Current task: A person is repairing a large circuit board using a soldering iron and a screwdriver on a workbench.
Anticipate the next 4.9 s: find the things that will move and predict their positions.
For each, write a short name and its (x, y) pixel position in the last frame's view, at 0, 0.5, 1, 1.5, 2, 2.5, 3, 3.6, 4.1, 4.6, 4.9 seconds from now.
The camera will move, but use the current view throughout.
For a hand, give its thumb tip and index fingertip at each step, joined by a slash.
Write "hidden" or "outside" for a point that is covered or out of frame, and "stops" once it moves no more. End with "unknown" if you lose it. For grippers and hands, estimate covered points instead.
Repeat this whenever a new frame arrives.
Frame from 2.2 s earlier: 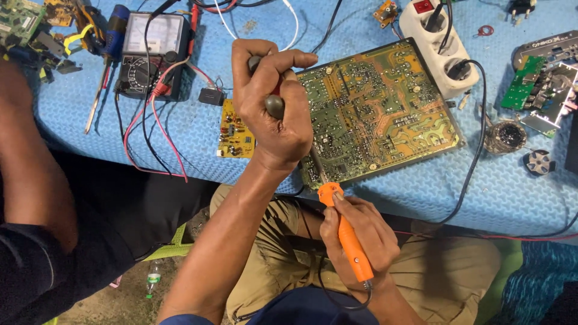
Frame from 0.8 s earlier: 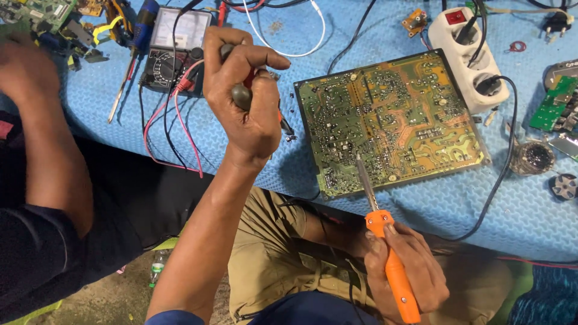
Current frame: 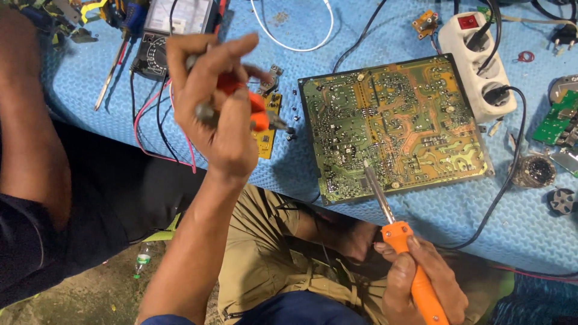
orange soldering iron: (405, 251) (384, 228) (380, 223) (382, 231) (374, 232) (380, 223) (377, 226) (382, 233) (377, 235) stops
orange-handled cutting pliers: (240, 101) (278, 194) (290, 200) stops
left hand: (239, 88)/(254, 47) (307, 185)/(303, 164) (320, 198)/(309, 173) (317, 197)/(311, 173) stops
right hand: (403, 256)/(412, 238) (379, 231)/(385, 217) (379, 227)/(385, 214) (381, 236)/(392, 219) (375, 238)/(387, 220) (381, 225)/(387, 214) (378, 226)/(383, 218) (384, 239)/(394, 220) (377, 239)/(384, 225) stops

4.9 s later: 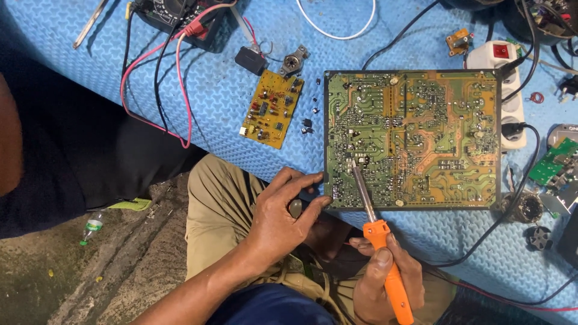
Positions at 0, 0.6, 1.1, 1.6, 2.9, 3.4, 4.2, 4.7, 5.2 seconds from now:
orange soldering iron: (382, 249) (397, 259) (390, 253) (373, 247) (379, 252) (389, 255) (387, 256) (380, 251) (380, 252)
right hand: (384, 253)/(389, 240) (391, 270)/(412, 247) (385, 261)/(396, 246) (370, 249)/(376, 239) (378, 258)/(387, 248) (390, 261)/(399, 248) (389, 261)/(395, 247) (380, 257)/(387, 243) (382, 259)/(390, 247)

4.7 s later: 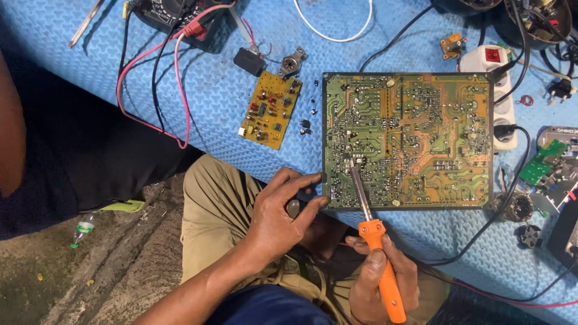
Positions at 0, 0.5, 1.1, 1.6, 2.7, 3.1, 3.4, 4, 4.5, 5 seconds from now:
orange soldering iron: (377, 248) (377, 250) (380, 232) (377, 231) outside outside (558, 287) (424, 263) (390, 246) (386, 248)
right hand: (378, 254)/(384, 240) (379, 256)/(387, 245) (380, 236)/(386, 225) (374, 233)/(381, 224) outside outside (562, 281)/(550, 267) (441, 265)/(415, 248) (397, 250)/(403, 243) (388, 252)/(392, 246)

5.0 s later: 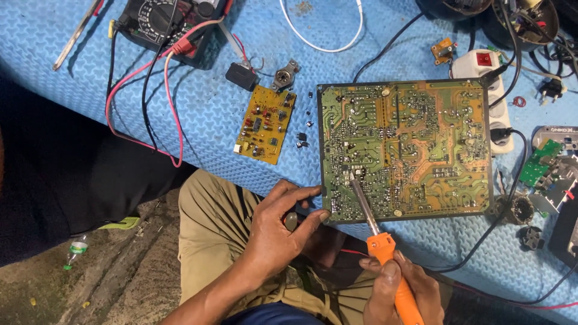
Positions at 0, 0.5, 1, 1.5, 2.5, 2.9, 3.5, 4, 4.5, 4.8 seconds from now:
orange soldering iron: (387, 259) (377, 261) (378, 261) (402, 268) (396, 263) (384, 261) (377, 259) stops
right hand: (390, 263)/(394, 255) (379, 267)/(387, 261) (380, 268)/(387, 260) (406, 272)/(414, 265) (407, 269)/(408, 260) (388, 261)/(382, 255) (377, 259)/(370, 263) (387, 265)/(393, 262) (379, 268)/(386, 259) (380, 267)/(389, 262)

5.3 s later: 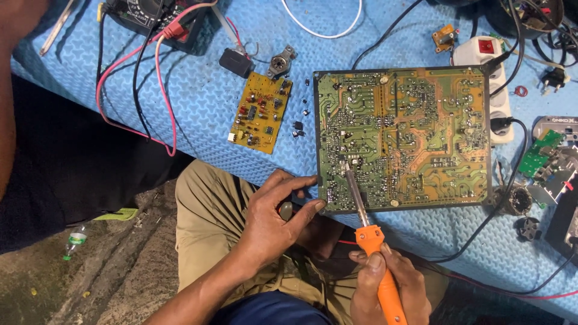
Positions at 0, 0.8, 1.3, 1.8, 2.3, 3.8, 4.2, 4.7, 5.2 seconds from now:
orange soldering iron: (374, 253) (386, 256) (391, 260) (390, 262) (393, 263) (399, 267) (399, 266) (404, 266) (407, 267)
orange-handled cutting pliers: (289, 206) (254, 226) (289, 178) (369, 138) (377, 135) (431, 149) (440, 157) (438, 146) (427, 140)
left hand: (320, 202)/(317, 179) (258, 207)/(267, 206) (272, 176)/(278, 94) (355, 119)/(408, 55) (367, 116)/(417, 51) (428, 133)/(497, 79) (442, 148)/(491, 89) (454, 152)/(441, 69) (444, 140)/(443, 73)
right hand: (375, 259)/(383, 254) (386, 257)/(392, 255) (391, 256)/(395, 258) (389, 259)/(395, 264) (392, 260)/(396, 263) (395, 262)/(400, 268) (396, 263)/(401, 265) (398, 264)/(404, 265) (402, 265)/(407, 265)

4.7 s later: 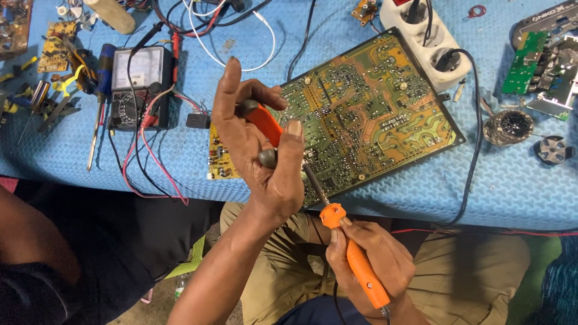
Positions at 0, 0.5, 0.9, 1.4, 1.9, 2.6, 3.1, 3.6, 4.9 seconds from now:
orange soldering iron: (343, 233) (344, 233) (344, 233) (345, 232) (347, 235) (322, 241) (309, 243) (319, 240) (374, 260)
orange-handled cutting pliers: (268, 131) (269, 128) (265, 132) (256, 142) (247, 141) (247, 113) (252, 114) (252, 109) (188, 112)
left hand: (284, 129)/(231, 82) (283, 122)/(249, 79) (276, 124)/(253, 94) (243, 122)/(236, 96) (234, 118)/(226, 92) (263, 98)/(242, 69) (268, 99)/(247, 67) (268, 101)/(236, 73) (210, 104)/(187, 76)
right hand: (336, 232)/(343, 232) (337, 232)/(344, 231) (337, 232)/(345, 230) (338, 232)/(344, 229) (343, 236)/(350, 232) (318, 237)/(325, 234) (304, 237)/(312, 236) (313, 238)/(322, 237) (371, 270)/(379, 250)

